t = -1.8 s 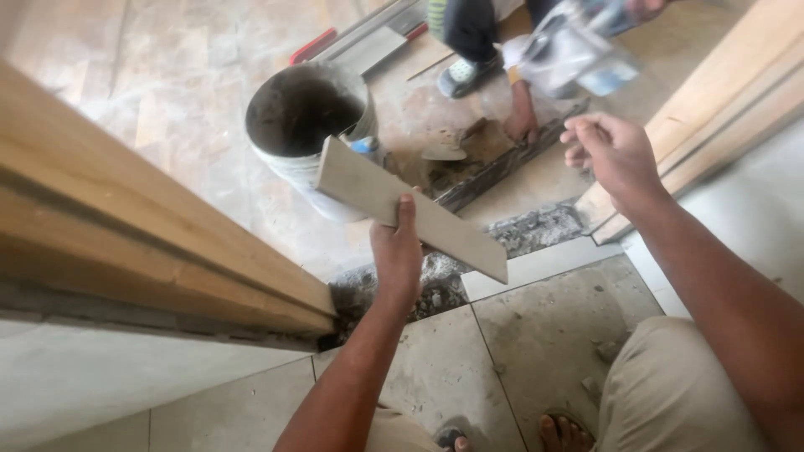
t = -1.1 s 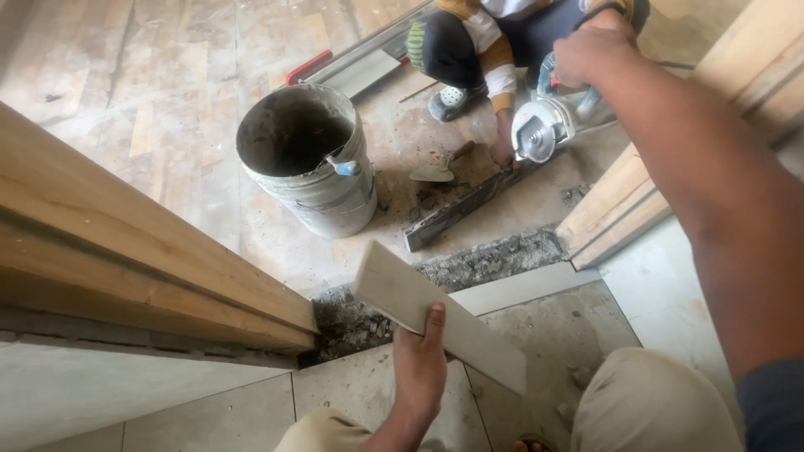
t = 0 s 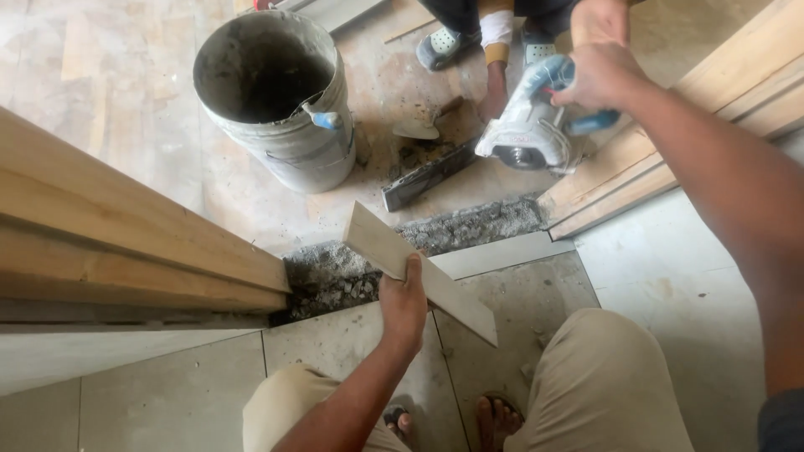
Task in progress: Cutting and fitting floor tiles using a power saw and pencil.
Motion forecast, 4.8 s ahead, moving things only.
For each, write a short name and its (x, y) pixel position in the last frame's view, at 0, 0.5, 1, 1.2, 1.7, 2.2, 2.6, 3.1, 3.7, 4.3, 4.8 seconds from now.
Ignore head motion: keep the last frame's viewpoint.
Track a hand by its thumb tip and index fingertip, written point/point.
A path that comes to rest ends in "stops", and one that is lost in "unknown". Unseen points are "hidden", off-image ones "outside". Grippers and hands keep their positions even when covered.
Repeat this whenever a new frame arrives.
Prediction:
narrow beige tile strip: (421, 275) (440, 315) (449, 316) (451, 321) (459, 326) (462, 328) (464, 332) (479, 349) (494, 347) (485, 277) (478, 274)
blue and silver handheld power saw: (543, 119) (537, 173) (531, 180) (534, 180) (530, 184) (509, 196) (525, 195) (468, 202) (468, 213) (518, 212) (512, 216)
left hand: (413, 261)/(423, 261) (427, 293)/(430, 291) (442, 296)/(447, 297) (447, 297)/(450, 298) (451, 303)/(453, 301) (454, 307)/(458, 306) (458, 311)/(462, 313) (470, 328)/(464, 321) (484, 331)/(485, 330) (471, 270)/(466, 259) (468, 265)/(459, 253)
right hand: (552, 111)/(568, 86) (541, 171)/(538, 145) (535, 178)/(532, 149) (539, 178)/(537, 152) (540, 183)/(537, 161) (525, 190)/(515, 168) (520, 191)/(516, 175) (471, 193)/(470, 165) (475, 184)/(476, 185) (613, 150)/(542, 190) (623, 156)/(558, 188)

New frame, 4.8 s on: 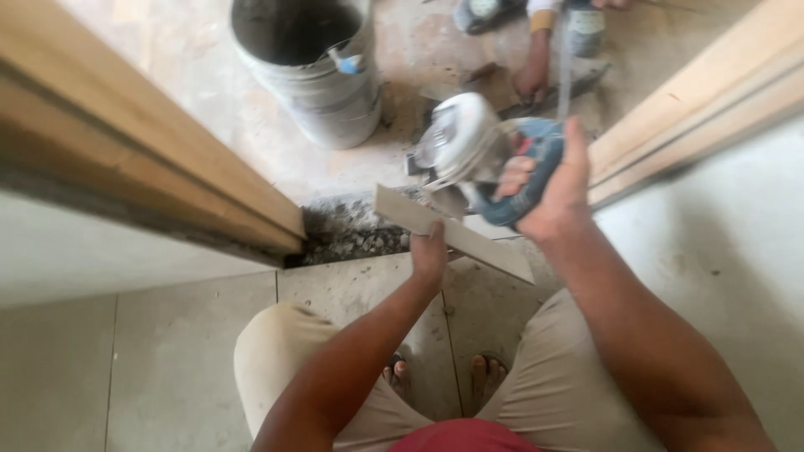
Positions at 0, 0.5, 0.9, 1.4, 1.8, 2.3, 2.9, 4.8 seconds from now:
blue and silver handheld power saw: (484, 158) (467, 178) (467, 168) (468, 175) (467, 174) (468, 173) (469, 174) (460, 187)
left hand: (445, 222)/(441, 213) (439, 213)/(442, 212) (447, 215)/(446, 213) (452, 210)/(454, 210) (455, 211)/(453, 207) (455, 209)/(458, 211) (456, 211)/(455, 210) (448, 218)/(447, 208)
right hand: (590, 115)/(528, 138) (540, 126)/(492, 160) (549, 123)/(506, 157) (545, 129)/(505, 163) (546, 128)/(505, 163) (547, 127)/(506, 161) (547, 129)/(507, 163) (537, 143)/(502, 176)

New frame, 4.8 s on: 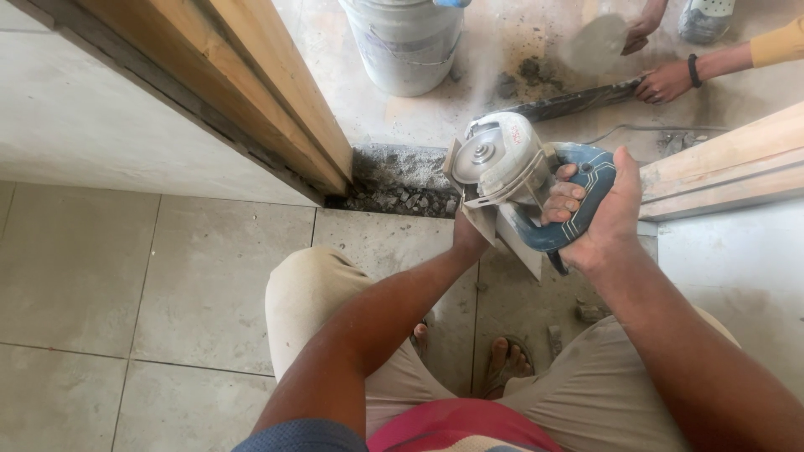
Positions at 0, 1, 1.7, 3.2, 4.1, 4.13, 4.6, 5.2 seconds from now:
blue and silver handheld power saw: (525, 176) (536, 168) (540, 166) (537, 171) (534, 175) (535, 175) (535, 176) (544, 169)
left hand: (491, 204)/(492, 193) (499, 206)/(500, 198) (504, 204)/(502, 207) (499, 197)/(509, 191) (483, 192)/(496, 186) (484, 192)/(497, 186) (481, 193)/(497, 185) (504, 207)/(511, 203)
right hand: (627, 148)/(577, 175) (638, 141)/(586, 168) (643, 141)/(589, 167) (644, 149)/(591, 175) (638, 154)/(588, 179) (638, 154)/(588, 179) (638, 156)/(588, 180) (648, 150)/(595, 175)

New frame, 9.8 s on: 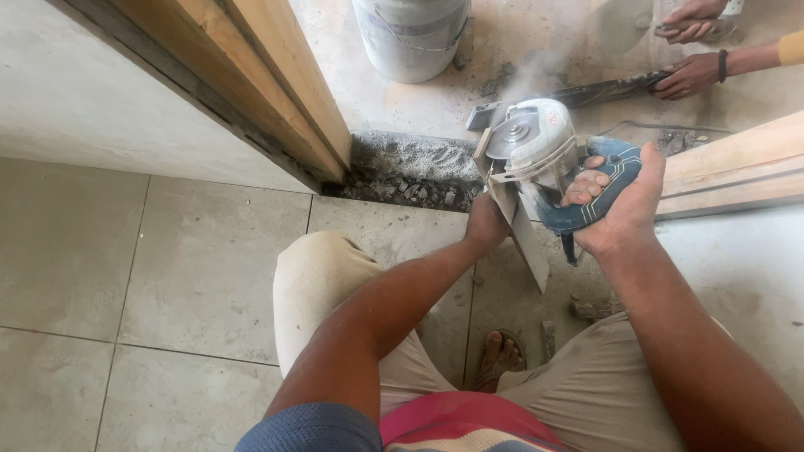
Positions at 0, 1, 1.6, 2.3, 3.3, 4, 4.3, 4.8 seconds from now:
narrow beige tile strip: (513, 213) (515, 215) (518, 223) (522, 225) (513, 223) (443, 37) (462, 16) outside
blue and silver handheld power saw: (555, 162) (553, 165) (552, 168) (557, 164) (595, 150) (584, 193) (584, 226) (589, 214)
left hand: (517, 198)/(513, 201) (519, 201)/(519, 202) (522, 204)/(521, 196) (521, 204)/(520, 203) (517, 210)/(512, 216) (463, 43)/(447, 57) (475, 7)/(461, 20) (478, 5)/(466, 26)
right hand: (660, 145)/(606, 168) (655, 146)/(602, 170) (659, 147)/(603, 170) (663, 144)/(606, 165) (702, 130)/(638, 140) (625, 141)/(601, 167) (608, 174)/(593, 200) (618, 176)/(607, 188)

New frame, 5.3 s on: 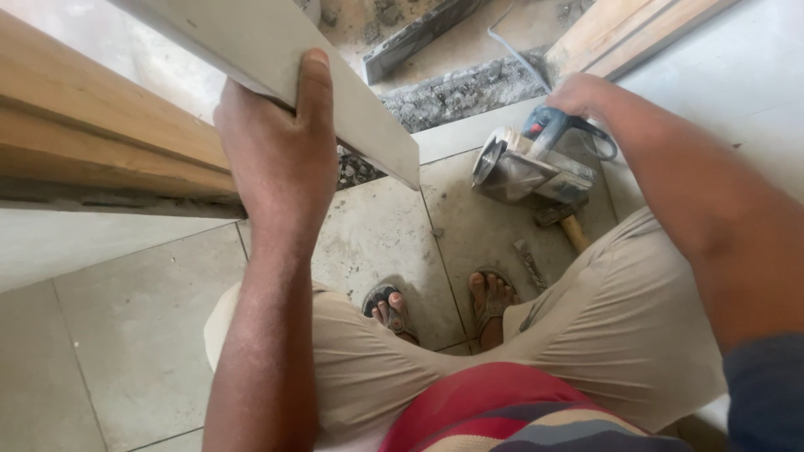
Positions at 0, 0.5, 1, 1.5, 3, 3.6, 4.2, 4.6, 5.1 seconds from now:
narrow beige tile strip: (283, 60) (275, 57) (239, 69) (252, 87) (369, 192) (372, 192) (370, 202) (354, 209) (352, 210)
blue and silver handheld power saw: (533, 161) (522, 181) (521, 191) stops
left hand: (309, 58)/(302, 82) (302, 63)/(293, 78) (263, 60)/(266, 72) (241, 77)/(246, 74) (331, 223)/(340, 215) (336, 216)/(348, 215) (337, 230)/(349, 228) (323, 237)/(334, 235) (315, 238)/(326, 236)
right hand: (548, 103)/(559, 109) (515, 126)/(522, 135) (512, 134)/(522, 141) (414, 124)/(393, 56) (400, 179)/(395, 167) (410, 185)/(395, 166) (405, 190)/(393, 172) (386, 198)/(376, 180) (380, 203)/(373, 182)

